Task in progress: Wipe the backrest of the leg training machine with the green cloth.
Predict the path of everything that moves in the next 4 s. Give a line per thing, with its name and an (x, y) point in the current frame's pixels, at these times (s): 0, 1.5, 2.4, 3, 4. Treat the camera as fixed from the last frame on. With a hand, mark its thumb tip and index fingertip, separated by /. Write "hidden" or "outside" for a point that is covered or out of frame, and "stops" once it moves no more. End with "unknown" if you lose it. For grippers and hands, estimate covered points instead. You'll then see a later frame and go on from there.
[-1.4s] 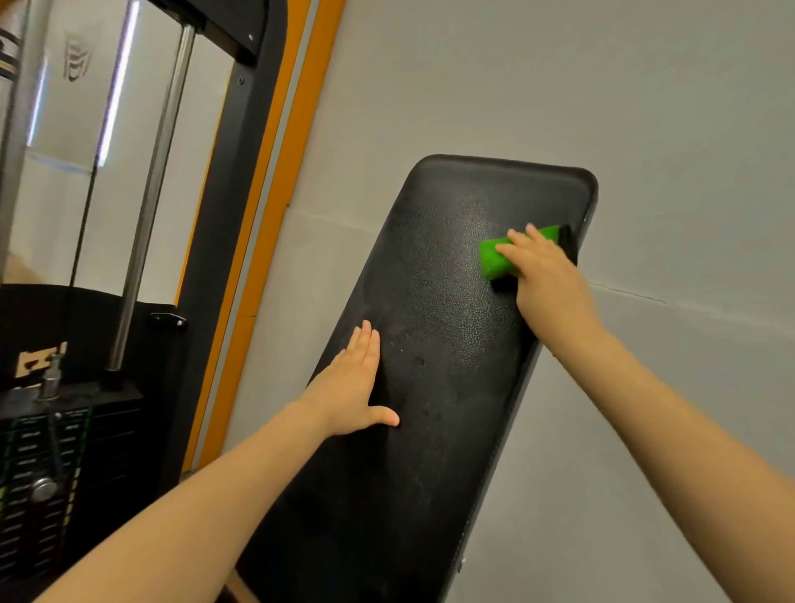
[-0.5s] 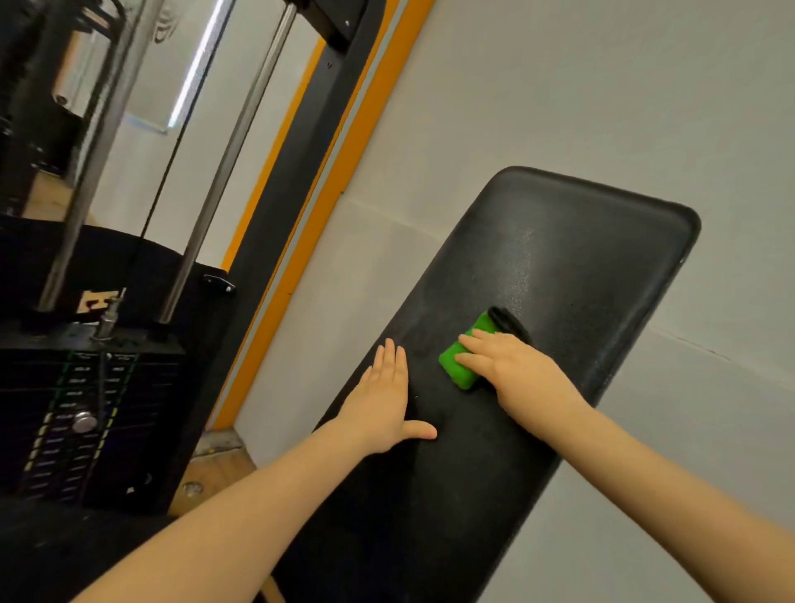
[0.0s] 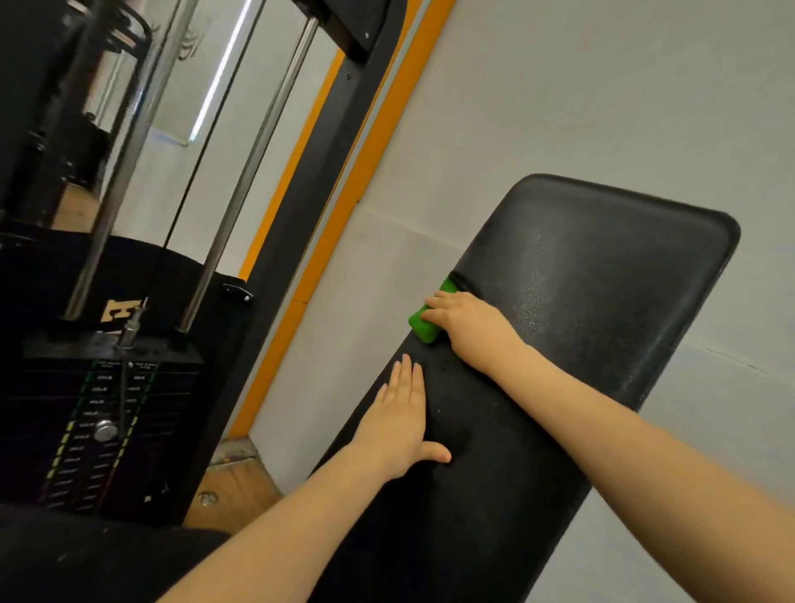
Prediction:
green cloth with black edge: (436, 308) (500, 375) (592, 398) (577, 407) (517, 399)
left hand: (449, 450)/(416, 356) (445, 447)/(406, 364) (449, 497)/(416, 389) (446, 494)/(415, 387) (440, 502)/(412, 390)
right hand: (444, 315)/(413, 303) (519, 396)/(492, 384) (609, 434)/(575, 390) (588, 442)/(556, 397) (527, 431)/(501, 416)

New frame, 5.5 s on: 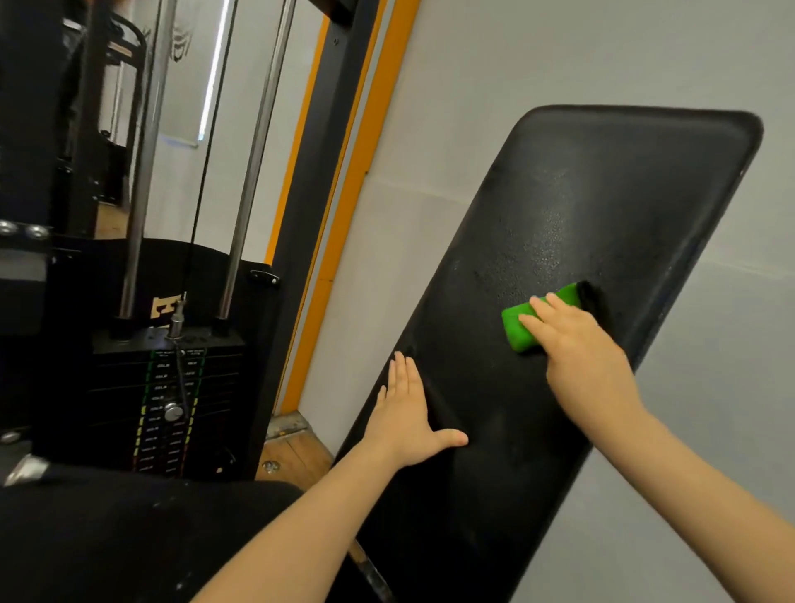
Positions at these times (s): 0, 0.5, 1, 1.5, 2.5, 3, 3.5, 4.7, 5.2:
green cloth with black edge: (547, 316) (578, 358) (490, 416) (462, 396) (435, 370) (562, 400) (567, 434) (496, 480) (486, 443)
left hand: (467, 433)/(409, 351) (467, 434)/(411, 353) (465, 489)/(418, 380) (467, 492)/(401, 386) (461, 488)/(393, 387) (460, 484)/(396, 394) (453, 546)/(414, 416) stops
right hand: (558, 340)/(532, 321) (595, 396)/(559, 358) (502, 484)/(482, 441) (468, 424)/(450, 395) (438, 392)/(426, 366) (565, 435)/(539, 396) (575, 469)/(546, 421) (498, 542)/(479, 480) (477, 486)/(472, 448)

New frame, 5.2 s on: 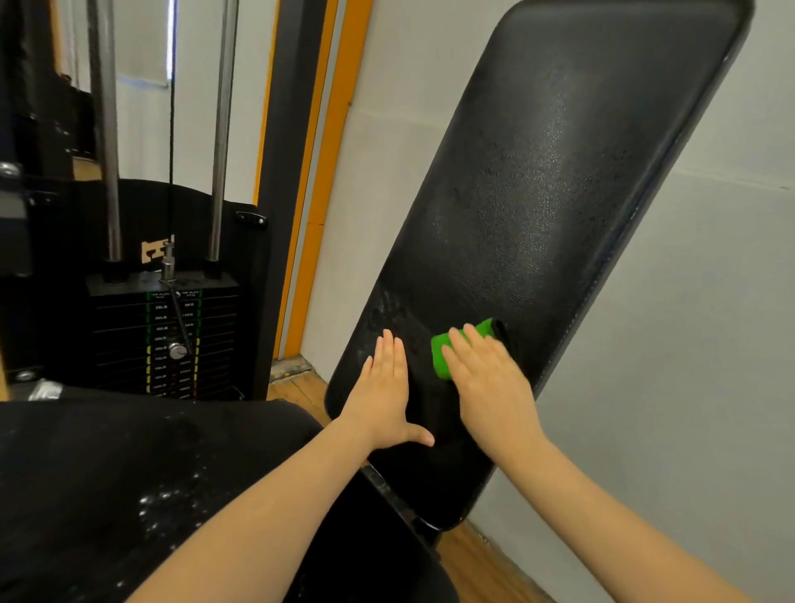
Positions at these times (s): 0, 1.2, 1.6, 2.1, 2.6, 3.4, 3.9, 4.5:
green cloth with black edge: (466, 348) (417, 316) (401, 329) (386, 288) (450, 245) (456, 431) (473, 445) (407, 399)
left hand: (436, 434)/(399, 333) (431, 434)/(377, 344) (431, 435)/(377, 346) (428, 436)/(377, 348) (428, 434)/(376, 346) (431, 432)/(377, 347) (423, 437)/(380, 349) (342, 496)/(312, 434)
right hand: (457, 385)/(452, 354) (423, 328)/(408, 304) (400, 338)/(373, 308) (383, 301)/(369, 282) (460, 266)/(443, 245) (467, 487)/(438, 434) (481, 511)/(450, 450) (416, 444)/(398, 408)

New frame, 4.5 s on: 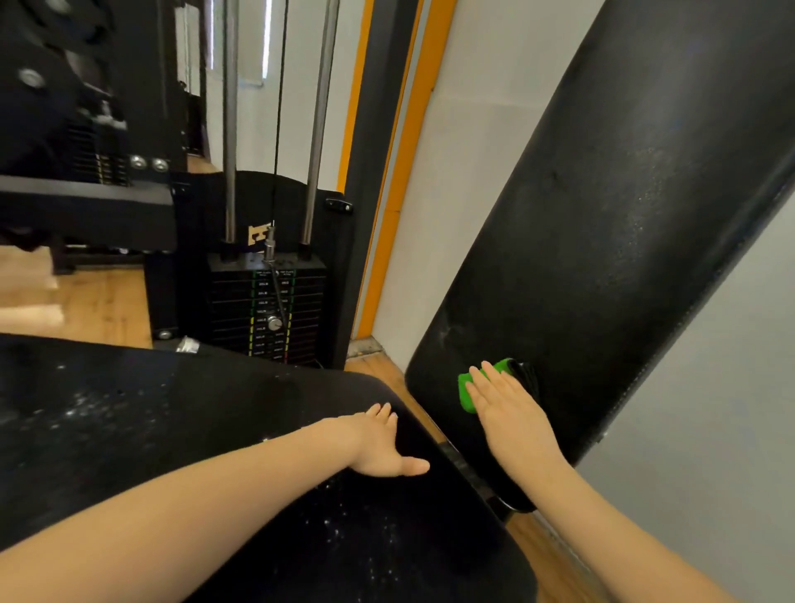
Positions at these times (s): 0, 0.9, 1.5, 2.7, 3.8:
green cloth with black edge: (488, 384) (435, 322) (419, 334) (429, 351) (511, 469)
left hand: (425, 466)/(396, 407) (382, 431)/(322, 380) (380, 435)/(320, 382) (381, 438)/(321, 389) (380, 442)/(322, 393)
right hand: (496, 429)/(479, 392) (431, 335)/(409, 316) (417, 351)/(395, 341) (435, 359)/(405, 351) (551, 520)/(500, 483)

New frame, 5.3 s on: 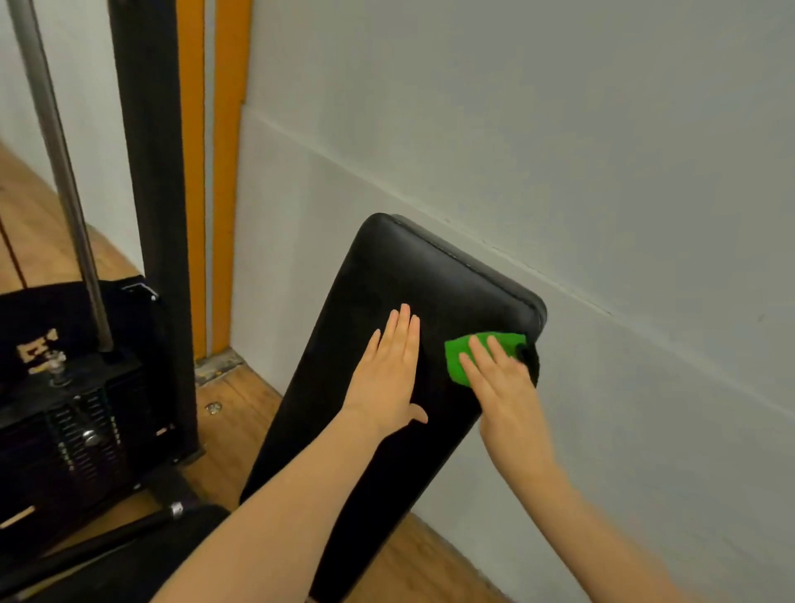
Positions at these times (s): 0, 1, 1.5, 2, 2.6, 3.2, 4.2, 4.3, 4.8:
green cloth with black edge: (488, 357) (559, 294) (530, 301) (520, 296) (494, 284) (455, 249) (536, 260) (498, 280) (531, 296)
left hand: (430, 407)/(409, 310) (450, 353)/(440, 250) (449, 354)/(444, 250) (447, 353)/(440, 253) stops
right hand: (494, 392)/(468, 355) (585, 325)/(550, 282) (546, 330)/(522, 291) (541, 316)/(512, 281) (521, 293)/(485, 269) (480, 257)/(446, 239) (538, 281)/(524, 255) (510, 294)/(497, 272) (537, 315)/(527, 290)

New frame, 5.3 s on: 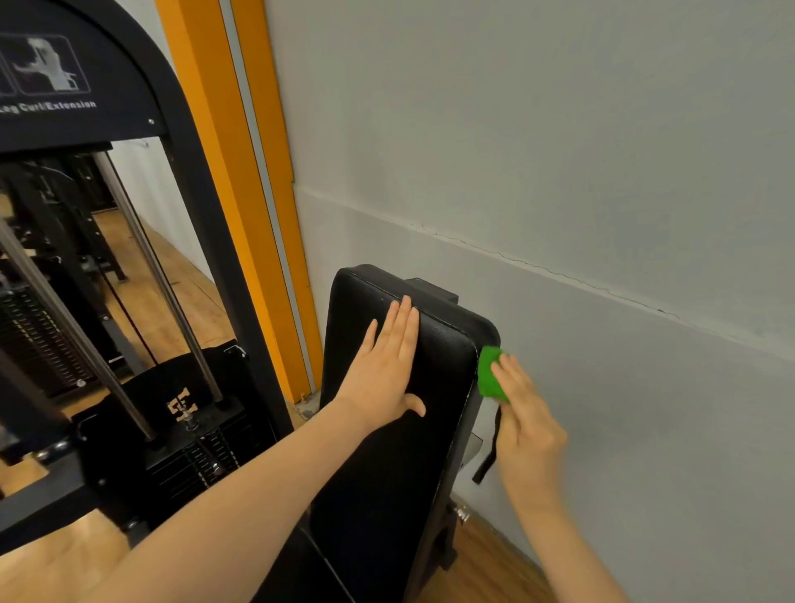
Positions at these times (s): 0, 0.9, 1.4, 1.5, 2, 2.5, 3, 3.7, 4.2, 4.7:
green cloth with black edge: (494, 374) (481, 401) (493, 394) (476, 411) (486, 415) (490, 451) (454, 499) (451, 517) (454, 491) (465, 489)
left hand: (431, 397)/(411, 302) (416, 438)/(431, 336) (412, 444)/(437, 350) (412, 454)/(438, 364) (417, 454)/(440, 369) (406, 473)/(427, 383) (404, 501)/(420, 402) (414, 486)/(423, 401) (405, 512)/(418, 421) (409, 506)/(423, 427)
right hand: (502, 396)/(495, 362) (481, 414)/(481, 390) (487, 407)/(488, 380) (469, 429)/(470, 401) (478, 432)/(480, 402) (496, 461)/(491, 436) (449, 528)/(450, 487) (450, 534)/(450, 504) (447, 507)/(454, 478) (464, 511)/(469, 479)

